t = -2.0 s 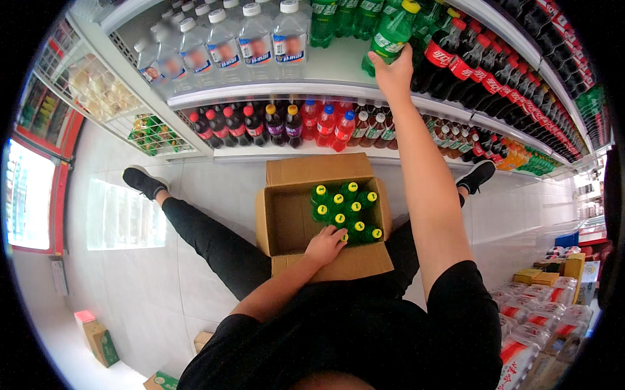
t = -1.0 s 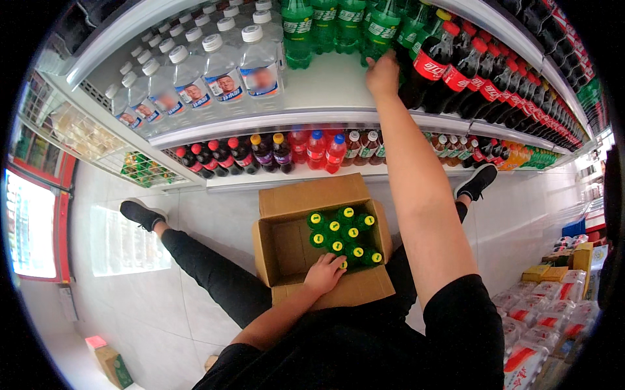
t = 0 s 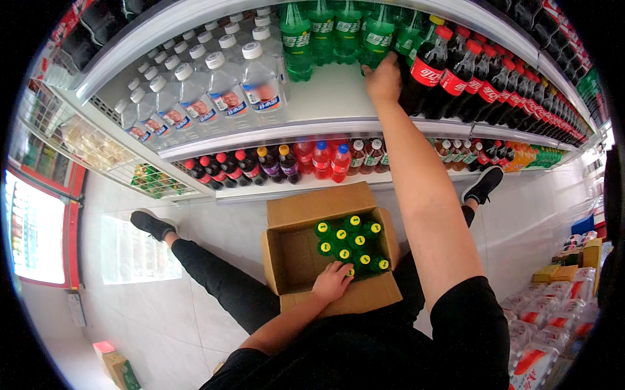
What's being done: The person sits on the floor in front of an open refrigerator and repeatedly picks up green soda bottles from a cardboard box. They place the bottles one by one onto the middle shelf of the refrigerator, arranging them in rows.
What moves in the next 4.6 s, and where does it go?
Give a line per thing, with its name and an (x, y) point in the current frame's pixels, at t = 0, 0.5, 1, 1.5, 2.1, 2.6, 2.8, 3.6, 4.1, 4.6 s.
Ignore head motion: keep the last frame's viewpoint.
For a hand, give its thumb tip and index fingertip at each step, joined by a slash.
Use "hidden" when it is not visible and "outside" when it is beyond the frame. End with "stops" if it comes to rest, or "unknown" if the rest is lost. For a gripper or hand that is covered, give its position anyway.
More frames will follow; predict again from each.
green soda bottle with yellow cap: (350, 271) (350, 271) (350, 271) (349, 266) (324, 268) (318, 269) (322, 267) (385, 141) (343, 53) (327, 42)
left hand: (351, 278)/(351, 266) (351, 278)/(351, 266) (350, 275)/(348, 265) (347, 275)/(347, 265) (320, 259)/(311, 254) (295, 238)/(294, 243) (298, 236)/(302, 242) (339, 263)/(335, 242) stops
right hand: (365, 68)/(390, 55) (367, 71)/(385, 57) (371, 100)/(380, 85) (351, 260)/(351, 254) (338, 273)/(341, 253) (328, 285)/(333, 259) (329, 282)/(337, 257) (353, 143)/(372, 119) (328, 70)/(351, 51) (322, 64)/(344, 47)

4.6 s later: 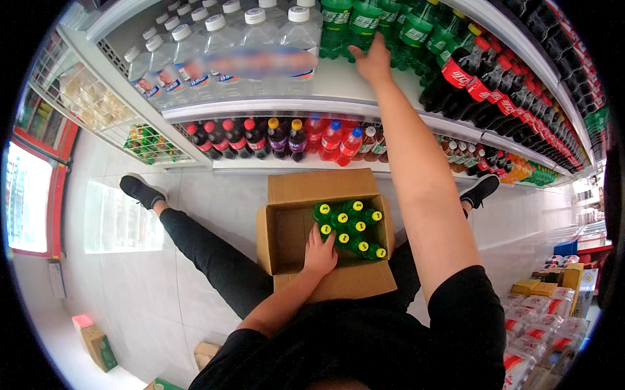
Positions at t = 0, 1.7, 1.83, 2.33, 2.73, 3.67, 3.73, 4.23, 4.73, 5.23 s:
green soda bottle with yellow cap: (325, 231) (324, 232) (322, 234) (322, 244) (330, 255) (425, 164) (440, 144) (412, 57) (400, 40) (402, 37)
left hand: (332, 250)/(334, 231) (325, 240)/(331, 224) (325, 239)/(329, 224) (303, 220)/(307, 205) (319, 225)/(329, 209) (345, 257)/(336, 235) stops
right hand: (348, 46)/(372, 34) (338, 243)/(336, 235) (333, 247)/(331, 238) (319, 257)/(329, 230) (320, 264)/(329, 238) (381, 145)/(406, 126) (388, 121)/(414, 104) (381, 64)/(406, 51) (380, 64)/(393, 57) (374, 72)/(378, 57)

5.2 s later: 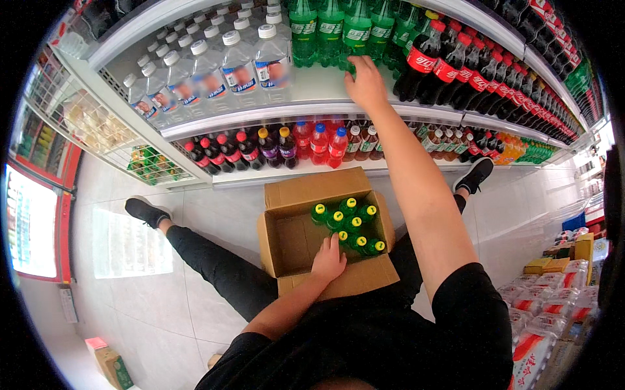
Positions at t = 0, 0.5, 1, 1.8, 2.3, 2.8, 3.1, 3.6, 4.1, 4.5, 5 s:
green soda bottle with yellow cap: (343, 238) (343, 238) (343, 238) (343, 238) (339, 239) (325, 236) (319, 238) (326, 247) (366, 130) (333, 49) (309, 39)
left hand: (343, 255)/(335, 234) (342, 256)/(334, 234) (341, 255)/(333, 233) (341, 244)/(335, 230) (340, 242)/(336, 230) (323, 232)/(317, 226) (300, 213)/(303, 214) (300, 223)/(313, 224) (344, 254)/(338, 250) stops
right hand: (349, 73)/(351, 59) (343, 77)/(352, 53) (346, 75)/(348, 60) (350, 229)/(354, 215) (351, 228)/(353, 214) (338, 240)/(342, 219) (325, 261)/(331, 233) (325, 269)/(326, 250) (339, 148)/(353, 124) (314, 70)/(333, 47) (302, 65)/(318, 46)

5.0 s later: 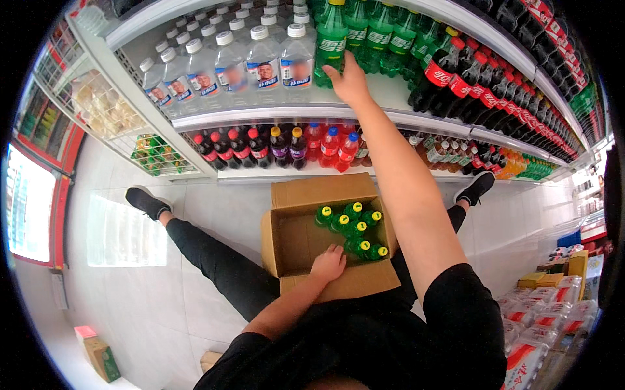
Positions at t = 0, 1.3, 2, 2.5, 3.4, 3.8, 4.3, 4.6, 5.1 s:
green soda bottle with yellow cap: (331, 43) (335, 66) stops
green soda bottle with yellow cap: (324, 216) (324, 216) (328, 216) (313, 226) (350, 235) (393, 161) (408, 67) (403, 60) (404, 54)
left hand: (344, 257)/(340, 253) (338, 259)/(336, 244) (325, 215)/(322, 202) (309, 217)/(300, 210) (330, 235)/(327, 242) (342, 262)/(337, 261) stops
right hand: (321, 68)/(338, 51) (353, 230)/(361, 215) (354, 233)/(360, 219) (355, 232)/(362, 217) (347, 253)/(343, 237) (374, 175)/(382, 160) (386, 77)/(408, 59) (388, 71)/(412, 53) (386, 74)/(408, 66)

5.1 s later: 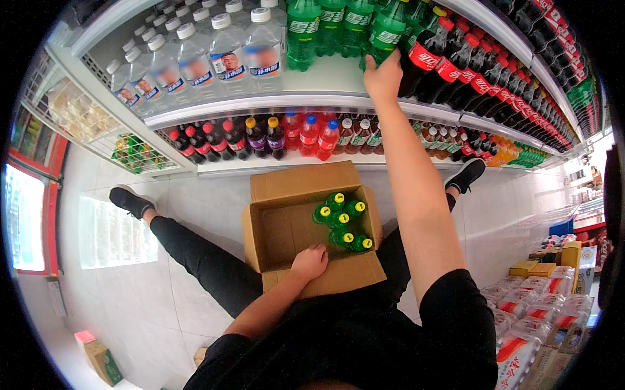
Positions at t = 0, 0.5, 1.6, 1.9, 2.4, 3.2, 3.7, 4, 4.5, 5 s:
green soda bottle with yellow cap: (323, 214) (323, 214) (323, 214) (323, 214) (324, 213) (320, 230) (352, 198) (396, 92) (343, 34) (330, 30)
left hand: (326, 254)/(321, 253) (325, 255)/(320, 255) (325, 255)/(320, 255) (320, 249)/(317, 235) (324, 213)/(320, 202) (315, 208)/(298, 205) (317, 247)/(312, 250) (317, 253)/(312, 254) stops
right hand: (367, 58)/(391, 48) (370, 60)/(400, 50) (364, 174)/(371, 159) (346, 226)/(353, 210) (342, 227)/(349, 211) (316, 247)/(328, 218) (334, 214)/(348, 188) (356, 103)/(384, 81) (330, 54)/(357, 37) (320, 52)/(347, 38)

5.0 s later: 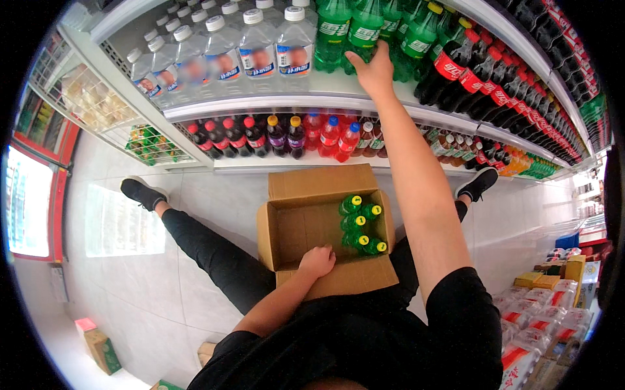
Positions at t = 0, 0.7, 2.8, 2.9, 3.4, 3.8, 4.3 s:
green soda bottle with yellow cap: (363, 34) (396, 68) stops
green soda bottle with yellow cap: (352, 205) (352, 205) (365, 214) (357, 211) (341, 186) (381, 145) (406, 50)
left hand: (333, 255)/(327, 255) (330, 253)/(325, 254) (358, 244)/(347, 221) (361, 243)/(348, 222) (353, 234)/(332, 210) (342, 239)/(338, 228) (333, 254)/(332, 254)
right hand: (345, 54)/(372, 42) (374, 79)/(392, 66) (383, 197)/(391, 176) (357, 217)/(377, 189) (334, 226)/(348, 203) (364, 181)/(373, 167) (381, 76)/(407, 63)

